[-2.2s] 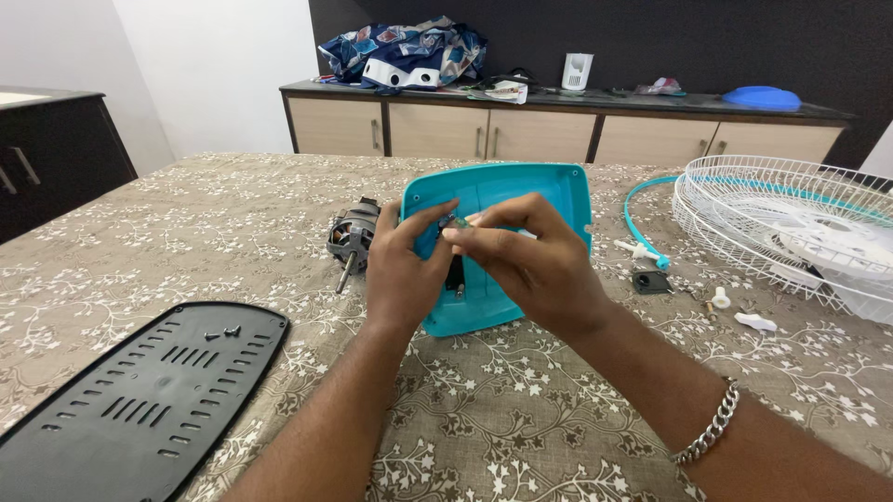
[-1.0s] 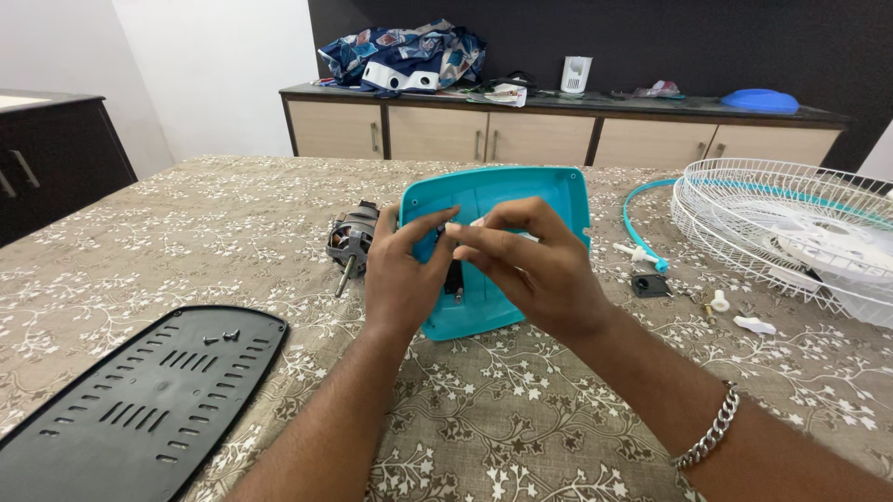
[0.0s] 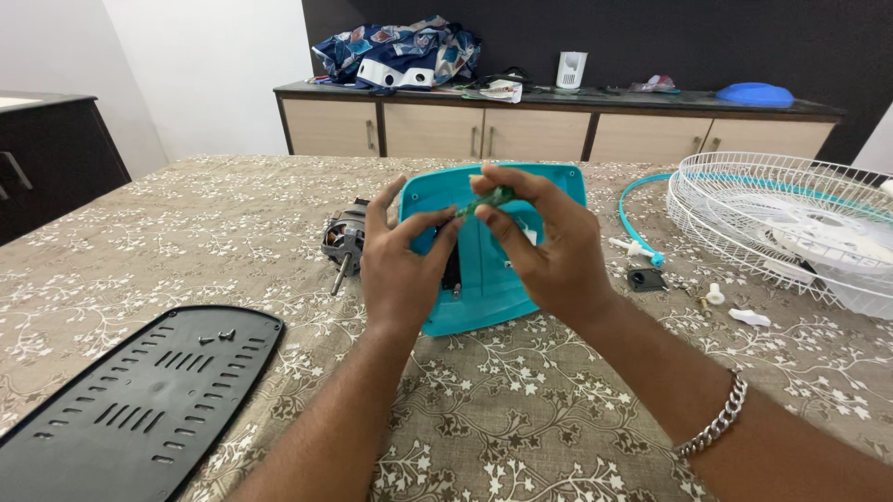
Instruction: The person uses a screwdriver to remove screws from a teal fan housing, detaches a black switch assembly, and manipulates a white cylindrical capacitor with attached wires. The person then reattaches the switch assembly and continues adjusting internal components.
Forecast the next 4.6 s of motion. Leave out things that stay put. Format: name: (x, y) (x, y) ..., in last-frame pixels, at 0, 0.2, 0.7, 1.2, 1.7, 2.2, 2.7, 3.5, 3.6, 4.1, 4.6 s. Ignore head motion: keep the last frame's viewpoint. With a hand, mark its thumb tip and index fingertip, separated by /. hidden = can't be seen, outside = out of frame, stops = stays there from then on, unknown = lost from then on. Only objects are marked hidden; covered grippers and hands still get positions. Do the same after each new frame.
teal fan housing: (491, 245) (494, 250) (494, 244) (494, 244) (494, 244) (494, 244) (494, 244) (494, 244) (494, 244) (512, 237) (481, 184)
green screwdriver: (488, 201) (516, 185) (500, 238) (493, 278) (495, 279) (497, 283) (496, 285) (570, 248) (559, 260) (531, 247) (513, 280)
small metal screw: (456, 213) (458, 218) (427, 182) (241, 337) (241, 336) hidden hidden (210, 318) stops
left hand: (458, 225)/(449, 210) (461, 222)/(442, 222) (430, 188)/(418, 178) (244, 348)/(229, 351) (247, 342)/(241, 345) (233, 334)/(210, 318) (215, 319)/(210, 315) (357, 246)/(314, 236) (410, 272)/(371, 263) (467, 257)/(460, 264) (451, 235)/(459, 234)
right hand: (485, 218)/(491, 173) (505, 197)/(516, 161) (484, 245)/(473, 211) (474, 286)/(466, 264) (481, 287)/(474, 268) (480, 291)/(472, 273) (479, 294)/(473, 275) (556, 226)/(540, 233) (567, 227)/(542, 238) (515, 250)/(520, 238) (492, 271)/(509, 270)

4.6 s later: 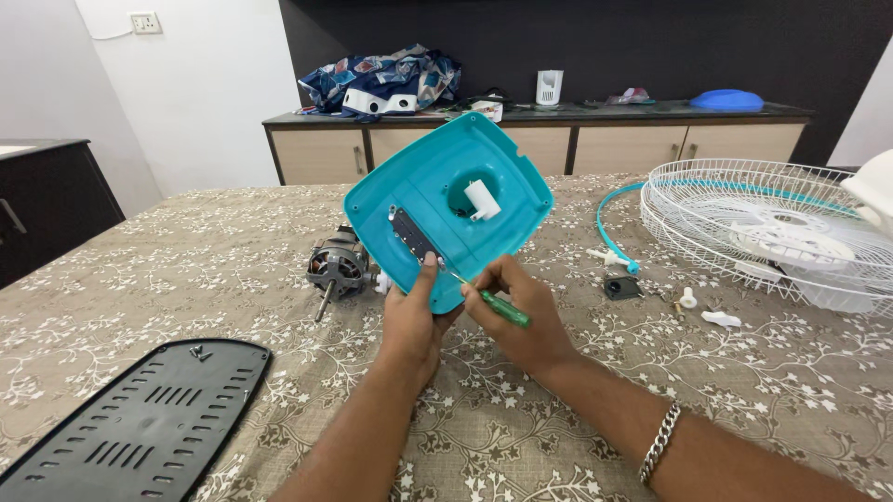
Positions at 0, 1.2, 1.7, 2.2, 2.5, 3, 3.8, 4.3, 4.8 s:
teal fan housing: (449, 209) (461, 220) (460, 228) (446, 227) (456, 231) (464, 234) (473, 232) (476, 235) (478, 239)
green screwdriver: (488, 298) (492, 301) (482, 298) (417, 295) (421, 320) (448, 313) (474, 314) stops
left hand: (428, 259)/(437, 256) (450, 271)/(441, 259) (445, 276)/(434, 267) (430, 280)/(426, 270) (442, 281)/(430, 273) (393, 258)/(435, 265) (394, 263)/(436, 262) (402, 264)/(438, 266) (407, 264)/(438, 265)
right hand: (467, 290)/(484, 289) (466, 288)/(488, 294) (452, 294)/(473, 293) (453, 313)/(431, 291) (432, 300)/(426, 308) (459, 293)/(451, 308) (471, 297)/(463, 306) stops

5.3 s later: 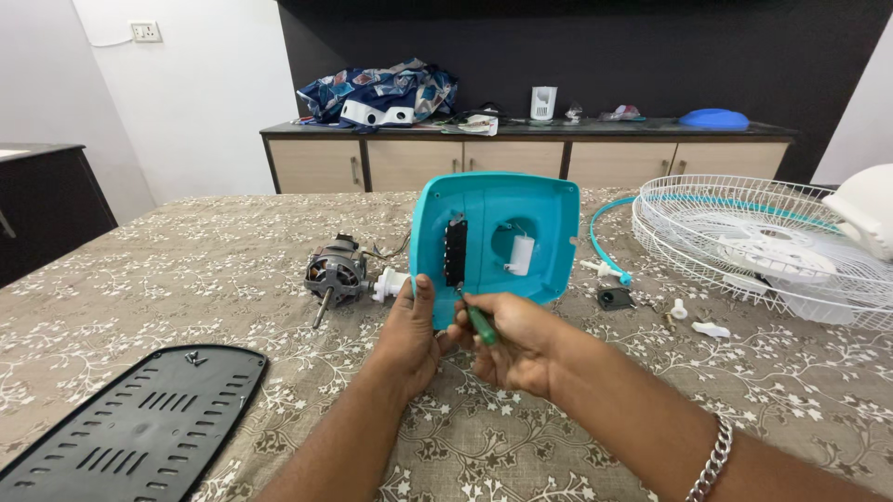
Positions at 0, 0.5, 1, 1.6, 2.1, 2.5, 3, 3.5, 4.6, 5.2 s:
teal fan housing: (494, 245) (488, 244) (488, 249) (489, 242) (477, 240) (484, 242) (477, 245) (487, 251) (460, 244) (430, 225)
green screwdriver: (476, 318) (490, 325) (486, 341) (475, 328) (487, 322) (496, 317) (499, 323) (502, 328) (475, 296) (501, 300)
left hand: (421, 276)/(444, 278) (416, 272)/(440, 266) (424, 274)/(439, 275) (418, 276)/(438, 272) (419, 276)/(429, 265) (418, 275)/(433, 267) (417, 277)/(430, 267) (429, 280)/(437, 273) (386, 263)/(429, 268) (357, 268)/(412, 258)
right hand: (468, 300)/(463, 315) (470, 302)/(463, 309) (463, 299)/(448, 306) (470, 294)/(456, 304) (464, 300)/(472, 306) (465, 290)/(458, 301) (463, 301)/(468, 302) (464, 300)/(454, 308) (483, 309)/(473, 296) (520, 290)/(506, 296)

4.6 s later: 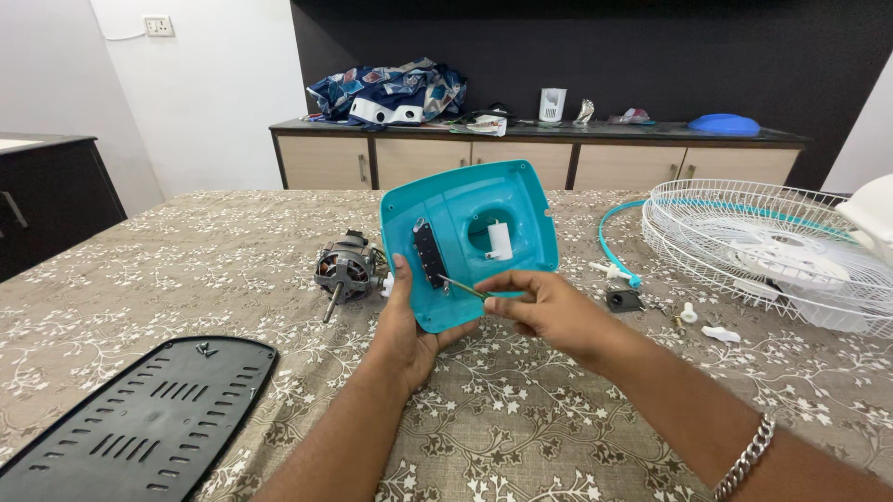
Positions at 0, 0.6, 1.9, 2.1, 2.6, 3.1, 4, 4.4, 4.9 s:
teal fan housing: (469, 243) (440, 223) (470, 230) (472, 232) (476, 245) (482, 254) stops
green screwdriver: (483, 294) (510, 299) (506, 299) (506, 301) (506, 306) (496, 318) (465, 297) (474, 299) (474, 300)
left hand: (396, 259)/(437, 265) (367, 264)/(421, 256) (460, 287)/(465, 274) (462, 286)/(466, 274) (465, 293)/(453, 274) (410, 263)/(450, 272) (407, 260)/(437, 260) stops
right hand: (491, 308)/(481, 295) (529, 290)/(515, 295) (486, 293)/(504, 297) (485, 295)/(503, 298) (481, 302)/(498, 300) (507, 295)/(479, 309) (480, 314)/(484, 316) (480, 305)/(480, 297) (482, 293)/(491, 308)

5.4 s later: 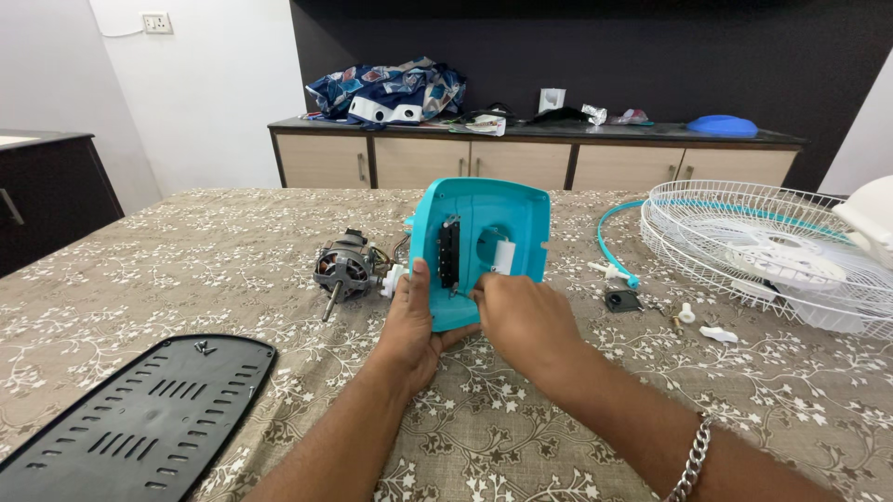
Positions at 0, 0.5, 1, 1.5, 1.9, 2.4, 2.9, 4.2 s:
teal fan housing: (479, 251) (482, 251) (488, 249) (494, 241) (491, 238) (488, 241) stops
green screwdriver: (470, 296) (484, 307) (484, 338) (485, 324) (486, 326) (488, 328) (499, 332) (492, 286)
left hand: (417, 260)/(442, 266) (416, 261)/(445, 266) (416, 260)/(453, 269) (410, 257)/(458, 266) (394, 261)/(448, 265) (399, 258)/(459, 265) (411, 263)/(448, 262) (417, 261)/(447, 262)
right hand: (475, 295)/(488, 303) (470, 309)/(482, 297) (472, 306)/(462, 326) (467, 294)/(453, 308) (476, 293)/(451, 308) (472, 297)/(452, 310) (460, 299)/(454, 309) (461, 282)/(470, 307)

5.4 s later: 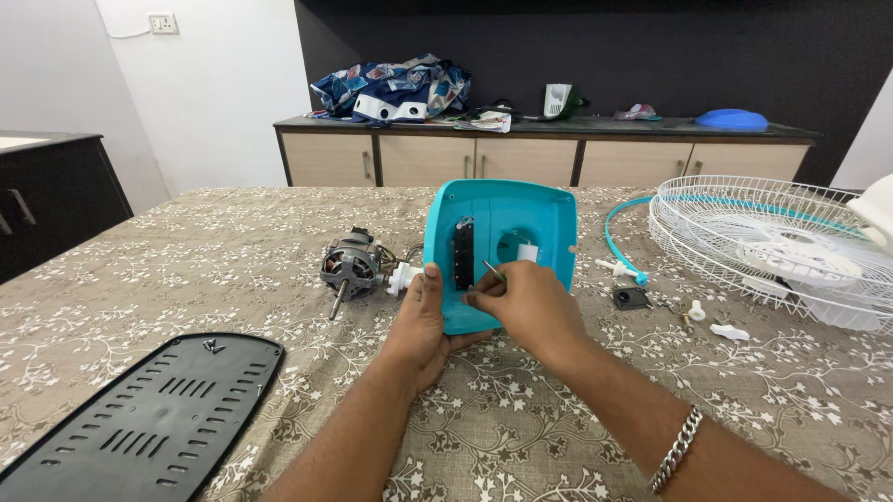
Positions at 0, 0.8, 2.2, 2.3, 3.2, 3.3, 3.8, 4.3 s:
green screwdriver: (497, 275) (498, 289) (493, 299) stops
left hand: (430, 266)/(460, 269) (435, 267)/(457, 281) (429, 265)/(438, 279) (436, 269)/(438, 284) (460, 300)/(436, 262) (459, 298)/(435, 262) (458, 301)/(434, 264) (462, 306)/(435, 266)

